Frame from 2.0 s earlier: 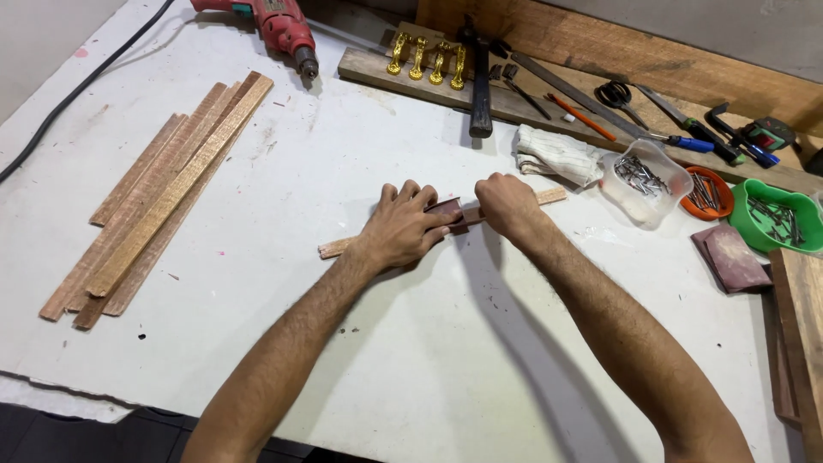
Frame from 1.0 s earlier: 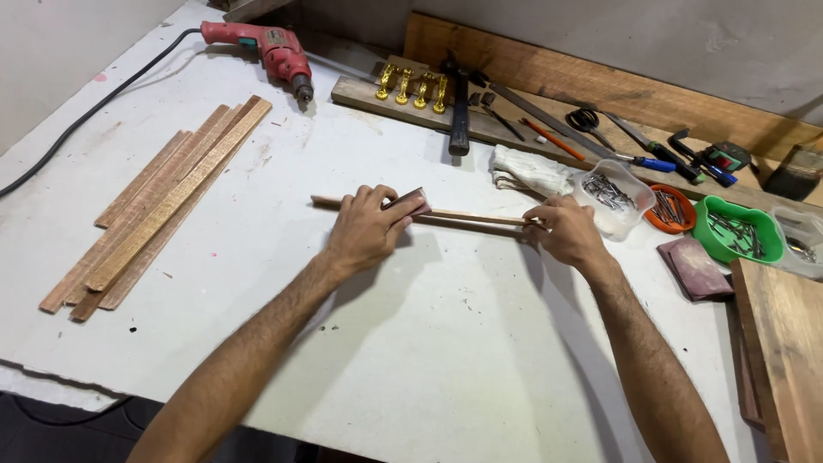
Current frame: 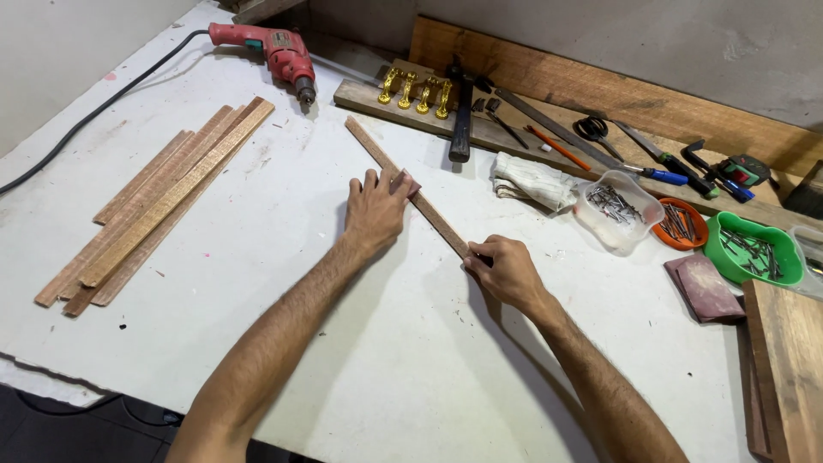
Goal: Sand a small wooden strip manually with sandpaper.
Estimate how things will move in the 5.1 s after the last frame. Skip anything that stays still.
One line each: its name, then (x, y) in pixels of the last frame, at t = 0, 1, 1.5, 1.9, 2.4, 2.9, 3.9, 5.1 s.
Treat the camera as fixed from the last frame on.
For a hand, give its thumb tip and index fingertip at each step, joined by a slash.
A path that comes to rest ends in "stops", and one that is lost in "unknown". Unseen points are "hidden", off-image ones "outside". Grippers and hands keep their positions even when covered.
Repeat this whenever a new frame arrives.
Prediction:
thin wooden strip: (418, 199) (410, 196) (416, 199) (410, 200) (403, 199) (405, 197) (401, 204) (396, 205)
small folded maroon sandpaper: (405, 184) (448, 230) (421, 205) (385, 172) (435, 224) (372, 162) (366, 178) (397, 199)
left hand: (404, 202)/(407, 179) (441, 248)/(452, 227) (417, 221)/(424, 201) (385, 190)/(388, 170) (420, 241)/(435, 218) (362, 181)/(377, 157) (370, 197)/(370, 174) (402, 206)/(401, 193)
right hand: (465, 261)/(466, 252) (466, 264)/(464, 258) (469, 266)/(470, 260) (471, 266)/(471, 259) (473, 263)/(471, 253) (474, 262)/(470, 252) (414, 217)/(414, 216) (416, 221)/(419, 217)

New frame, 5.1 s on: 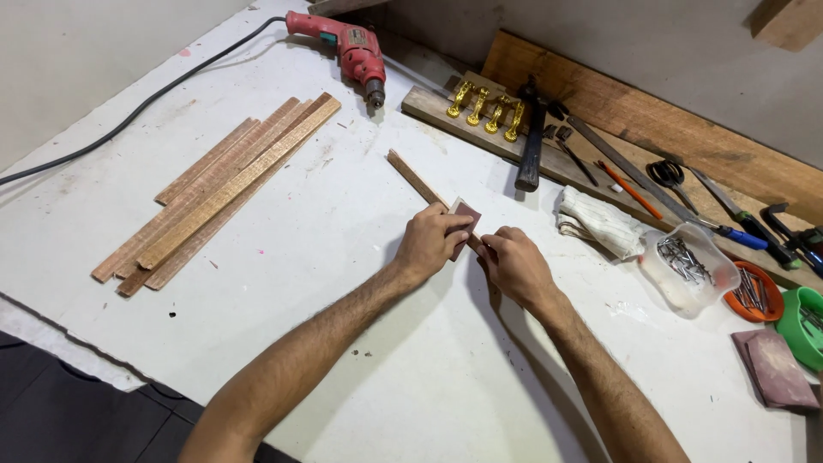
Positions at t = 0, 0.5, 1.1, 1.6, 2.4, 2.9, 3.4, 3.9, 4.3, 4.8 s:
thin wooden strip: (460, 229) (454, 220) (455, 222) (458, 223) (457, 224) (456, 224) (462, 227) (482, 247) (484, 245) (488, 253)
small folded maroon sandpaper: (463, 224) (397, 150) (414, 165) (480, 225) (480, 227) (400, 151) (483, 226) (486, 227) (558, 305) (526, 272)
left hand: (467, 232)/(468, 218) (401, 166)/(404, 156) (413, 179)/(417, 169) (477, 242)/(483, 234) (481, 243)/(480, 234) (401, 172)/(402, 160) (483, 241)/(483, 230) (482, 245)/(484, 235) (550, 319)/(550, 309) (519, 286)/(523, 280)
right hand: (479, 250)/(481, 245) (480, 253)/(482, 251) (480, 254)/(481, 251) (483, 255)/(482, 251) (481, 252)/(479, 246) (479, 253)/(482, 248) (483, 252)/(483, 247) (553, 337)/(557, 329) stops

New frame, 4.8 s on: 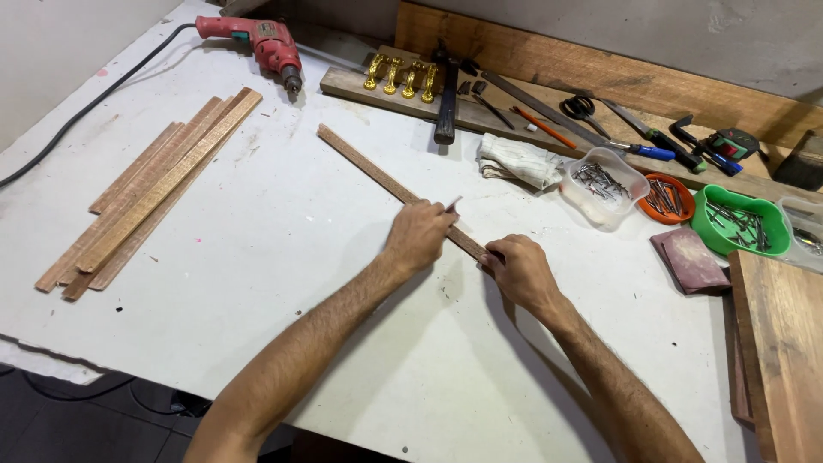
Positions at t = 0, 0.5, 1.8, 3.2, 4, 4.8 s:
thin wooden strip: (409, 198) (411, 196) (415, 219) (407, 263) (413, 248) (377, 204)
small folded maroon sandpaper: (451, 211) (484, 234) (559, 228) (517, 228) (483, 223) (460, 216)
left hand: (446, 225)/(450, 219) (482, 252)/(490, 224) (450, 216)/(446, 212) (453, 248)/(459, 236) (456, 234)/(451, 228) (312, 200)/(312, 172)
right hand: (481, 258)/(483, 256) (486, 255)/(494, 234) (557, 228)/(556, 219) (516, 227)/(519, 230) (477, 224)/(488, 224) (456, 221)/(460, 216)

